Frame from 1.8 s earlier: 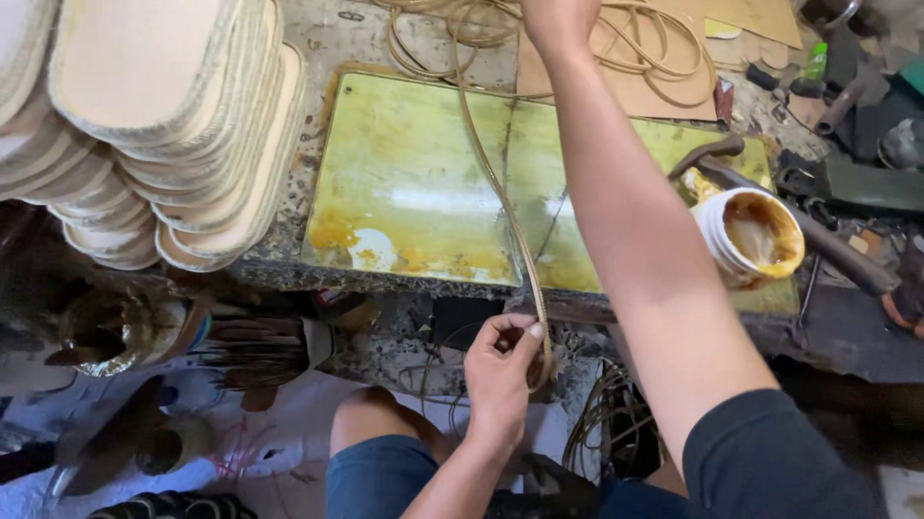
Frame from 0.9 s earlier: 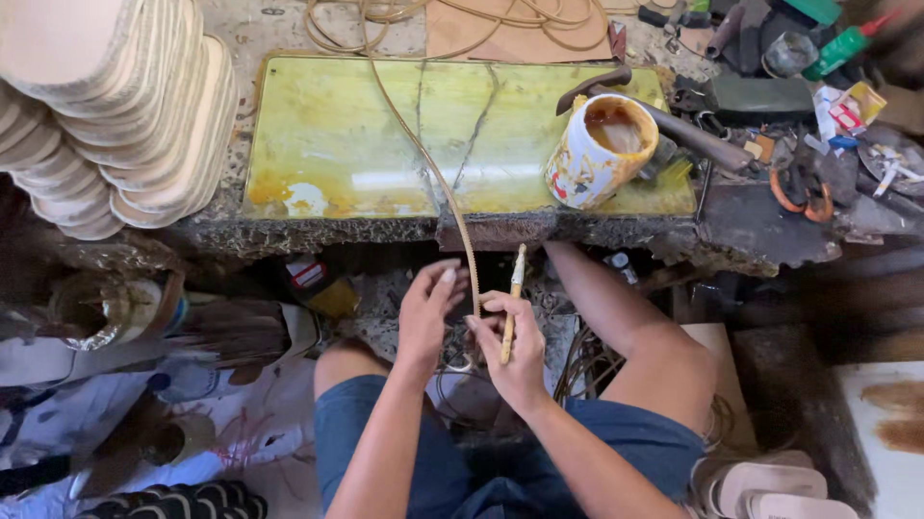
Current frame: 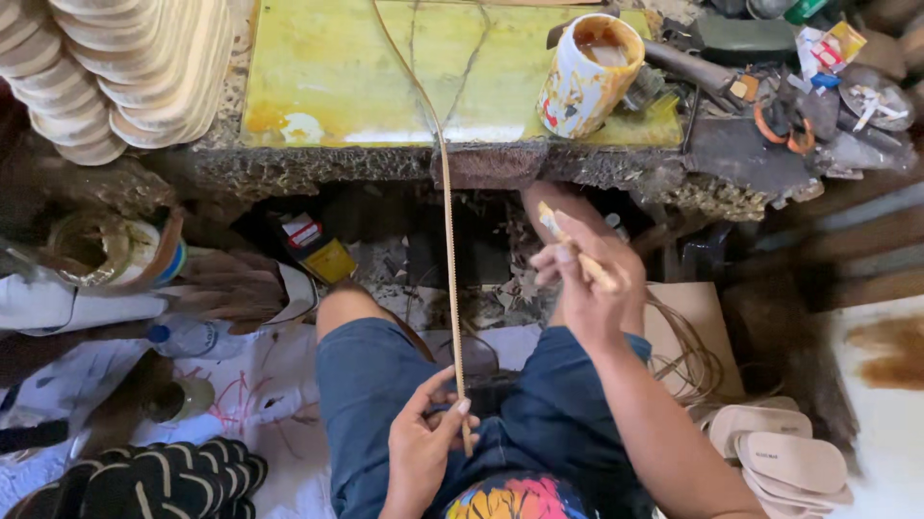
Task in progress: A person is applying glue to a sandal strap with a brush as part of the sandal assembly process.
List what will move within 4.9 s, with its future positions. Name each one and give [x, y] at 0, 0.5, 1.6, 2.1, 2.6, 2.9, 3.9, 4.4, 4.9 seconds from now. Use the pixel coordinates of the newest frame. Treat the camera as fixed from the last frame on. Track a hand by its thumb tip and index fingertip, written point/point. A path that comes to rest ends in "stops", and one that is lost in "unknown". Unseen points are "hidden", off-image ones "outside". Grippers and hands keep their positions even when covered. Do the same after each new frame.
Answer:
long tan serrated strap: [449, 238] [443, 208] [463, 241] [463, 236] [464, 240] stops
wooden-handled glue brush: [577, 249] outside [513, 183] [508, 176] [511, 180] [511, 187] [500, 156] [503, 166] [512, 180]
left hand: [464, 401]/[454, 368] [480, 400]/[462, 365] [483, 412]/[473, 368] [481, 411]/[475, 368] stops
right hand: [564, 252]/[558, 223] [627, 10]/[629, 17] [494, 183]/[492, 178] [490, 177]/[489, 174] [494, 182]/[493, 177] [491, 190]/[489, 191] [480, 162]/[481, 163] [483, 175]/[484, 180] [490, 189]/[491, 193]

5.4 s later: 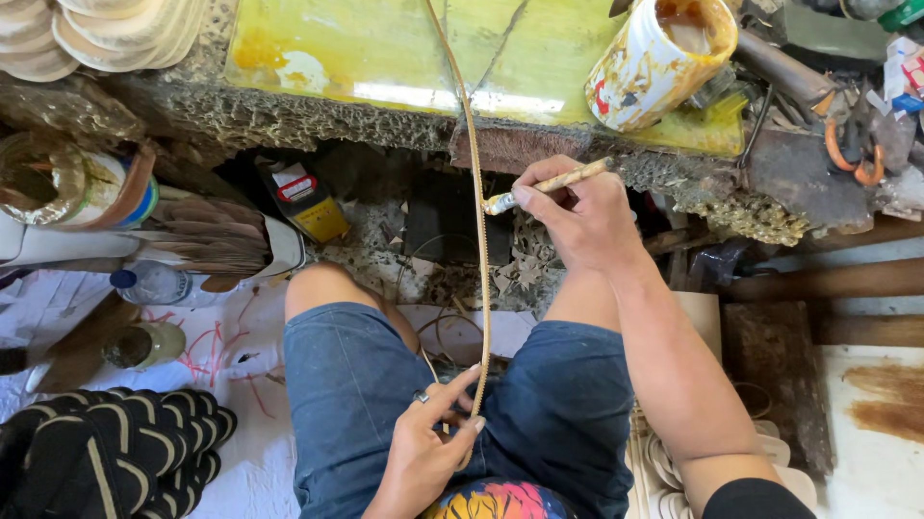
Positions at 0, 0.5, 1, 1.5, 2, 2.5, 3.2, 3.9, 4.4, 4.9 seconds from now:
wooden-handled glue brush: [547, 186] [546, 203] [550, 209] [550, 221] [556, 227] [546, 177] [558, 212] [553, 248] [610, 227] [704, 32]
right hand: [521, 192]/[520, 196] [521, 207]/[521, 210] [524, 214]/[523, 216] [523, 226]/[522, 226] [530, 231]/[529, 233] [519, 179]/[520, 181] [532, 211]/[530, 213] [528, 250]/[522, 247] [606, 228]/[591, 237] outside/[824, 2]

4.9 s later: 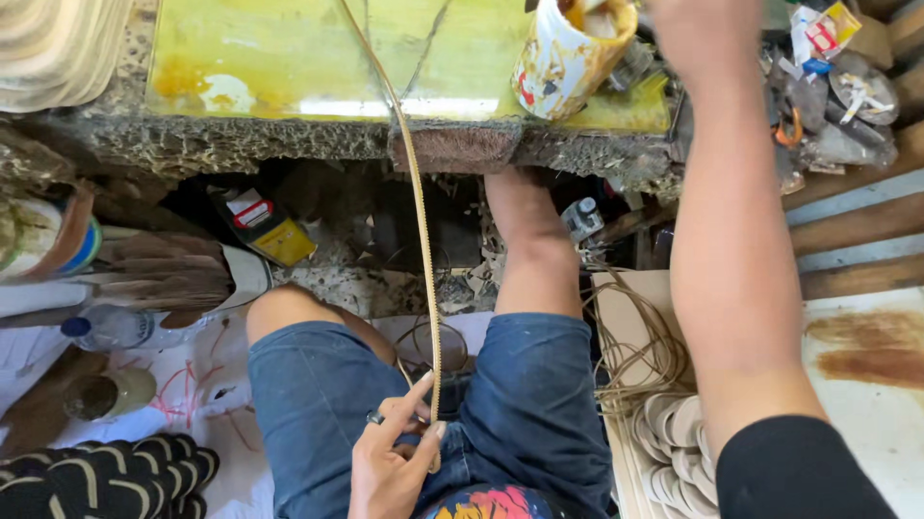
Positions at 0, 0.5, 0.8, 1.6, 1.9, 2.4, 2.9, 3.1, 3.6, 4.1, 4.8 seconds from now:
long tan serrated strap: [423, 231] [430, 233] [428, 234] [423, 239] [423, 239] [422, 242] [422, 242] [421, 244] [421, 245] [420, 247] [416, 250]
wooden-handled glue brush: [606, 20] [518, 271] [502, 261] [501, 265] [500, 274] [504, 292] [507, 310] [507, 317] [505, 332] [496, 307] [497, 337]
left hand: [437, 424]/[432, 376] [448, 427]/[439, 377] [446, 429]/[437, 378] stops
right hand: outside [508, 270]/[502, 257] [487, 264]/[485, 252] [482, 265]/[476, 258] [482, 276]/[478, 268] [486, 294]/[481, 285] [487, 314]/[483, 307] [488, 321]/[482, 315] [487, 335]/[481, 331] [476, 309]/[475, 297] [477, 337]/[474, 331]

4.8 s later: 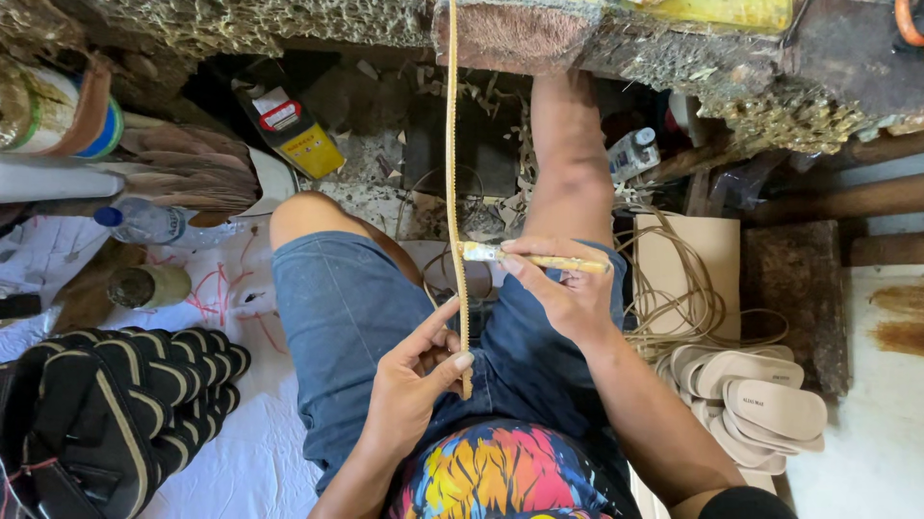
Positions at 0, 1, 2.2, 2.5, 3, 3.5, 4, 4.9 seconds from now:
long tan serrated strap: [450, 156] [453, 158] [451, 154] [455, 153] [456, 158] [458, 167] [458, 171] [457, 187]
wooden-handled glue brush: [534, 259] [533, 302] outside [558, 278] [556, 288] [554, 285] [557, 322] [562, 350]
right hand: [511, 258]/[508, 250] [508, 304]/[505, 298] outside [540, 279]/[535, 269] [533, 288]/[529, 281] [532, 286]/[529, 277] [537, 324]/[530, 317] [537, 351]/[537, 344]

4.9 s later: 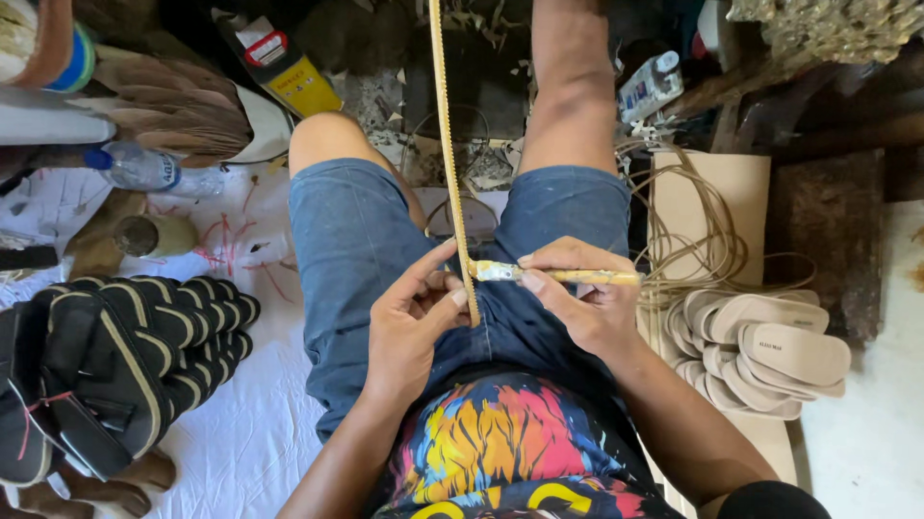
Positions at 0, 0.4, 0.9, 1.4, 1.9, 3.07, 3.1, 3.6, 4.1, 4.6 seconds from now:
long tan serrated strap: [440, 101] [440, 103] [444, 101] [442, 99] [445, 110] outside outside outside outside outside
wooden-handled glue brush: [553, 274] [553, 278] [554, 292] [552, 308] [463, 313] outside outside outside outside outside
left hand: [465, 293]/[452, 243] [466, 292]/[451, 243] [462, 292]/[448, 244] [457, 292]/[443, 249] [457, 288]/[446, 243] [455, 289]/[466, 261] [455, 289]/[465, 260] outside outside outside
right hand: [526, 276]/[526, 269] [533, 281]/[534, 274] [527, 297]/[529, 290] [520, 312]/[525, 308] [454, 353]/[424, 321] outside outside outside outside outside

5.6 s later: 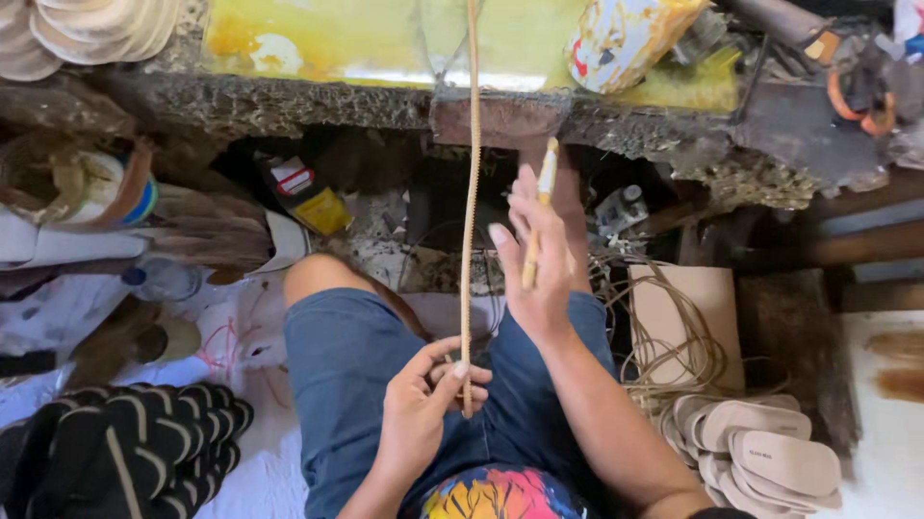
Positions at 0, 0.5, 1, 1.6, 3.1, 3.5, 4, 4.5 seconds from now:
long tan serrated strap: [472, 195] [465, 207] [473, 177] [471, 164] [473, 198] stops
wooden-handled glue brush: [540, 212] [492, 209] [827, 18] outside [552, 155] [550, 169] [546, 181] [548, 151]
left hand: [463, 363]/[467, 343] [465, 368]/[463, 328] [455, 372]/[452, 329] [441, 369]/[449, 332] stops
right hand: [498, 235]/[507, 204] [467, 222]/[461, 208] [818, 8]/outside outside [538, 149]/[535, 153] [533, 165]/[529, 164] [527, 177]/[522, 183] [528, 146]/[525, 150]

